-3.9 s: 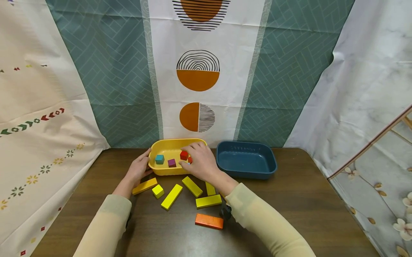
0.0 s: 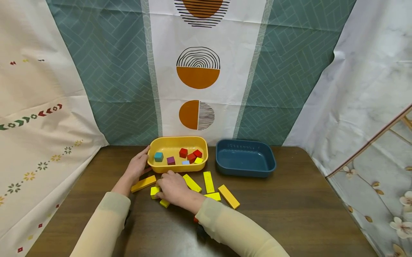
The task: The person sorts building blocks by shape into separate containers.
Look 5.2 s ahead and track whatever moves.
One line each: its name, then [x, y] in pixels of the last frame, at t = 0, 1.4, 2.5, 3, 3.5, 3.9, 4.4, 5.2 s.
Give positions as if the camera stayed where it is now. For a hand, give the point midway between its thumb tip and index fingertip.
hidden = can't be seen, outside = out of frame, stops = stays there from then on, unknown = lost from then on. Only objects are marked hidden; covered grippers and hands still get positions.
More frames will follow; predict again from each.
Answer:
yellow cube: [154, 192] [185, 147] [182, 143] [178, 153] stops
right hand: [154, 194] [184, 149] [181, 144] [186, 142] [195, 141] [212, 141] [238, 135] [271, 139]

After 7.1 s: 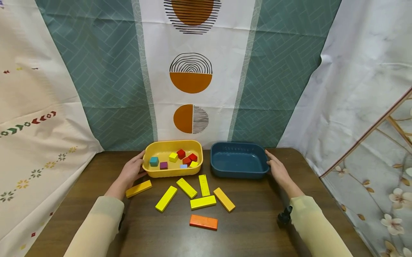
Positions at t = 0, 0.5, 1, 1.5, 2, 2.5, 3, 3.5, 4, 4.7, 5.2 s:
long orange block: [203, 222] [203, 222] [203, 222] [203, 222] [203, 222] [203, 222] [203, 222] [204, 222] [204, 222] [209, 213] [219, 181]
left hand: [141, 155] [127, 144] [150, 153] [167, 176] [187, 200] [198, 211] [199, 218] [198, 222] [198, 224] [203, 214] [213, 185]

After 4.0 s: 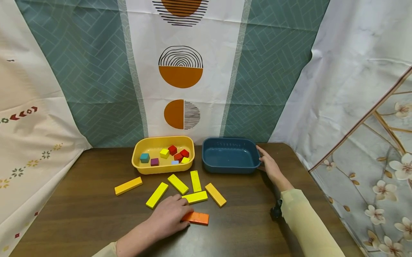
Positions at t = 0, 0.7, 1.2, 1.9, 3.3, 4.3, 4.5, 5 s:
long orange block: [196, 218] [200, 209] [210, 177] [220, 148] [222, 153] [218, 163] stops
left hand: [190, 221] [194, 211] [204, 181] [214, 152] [216, 155] [215, 151] [214, 151] [207, 154]

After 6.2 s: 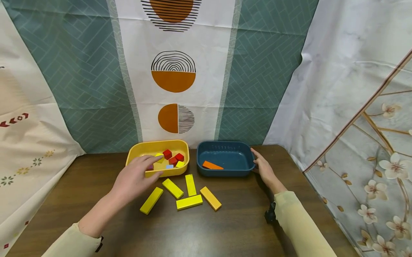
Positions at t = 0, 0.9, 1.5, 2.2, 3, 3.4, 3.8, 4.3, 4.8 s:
long amber block: [122, 192] [122, 192] [122, 192] [123, 190] [123, 190] [123, 191] [121, 184] [125, 171] [147, 160]
left hand: [159, 167] [120, 175] [117, 191] [115, 196] [115, 196] [115, 196] [112, 190] [117, 176] [138, 165]

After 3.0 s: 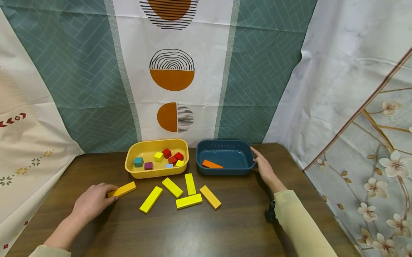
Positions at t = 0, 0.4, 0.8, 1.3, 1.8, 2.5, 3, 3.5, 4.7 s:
long amber block: [122, 190] [122, 190] [120, 184] [124, 171] [146, 159] [181, 152] [198, 149] [207, 148] [213, 152]
left hand: [114, 196] [114, 195] [111, 190] [116, 176] [137, 165] [174, 155] [190, 152] [200, 151] [207, 154]

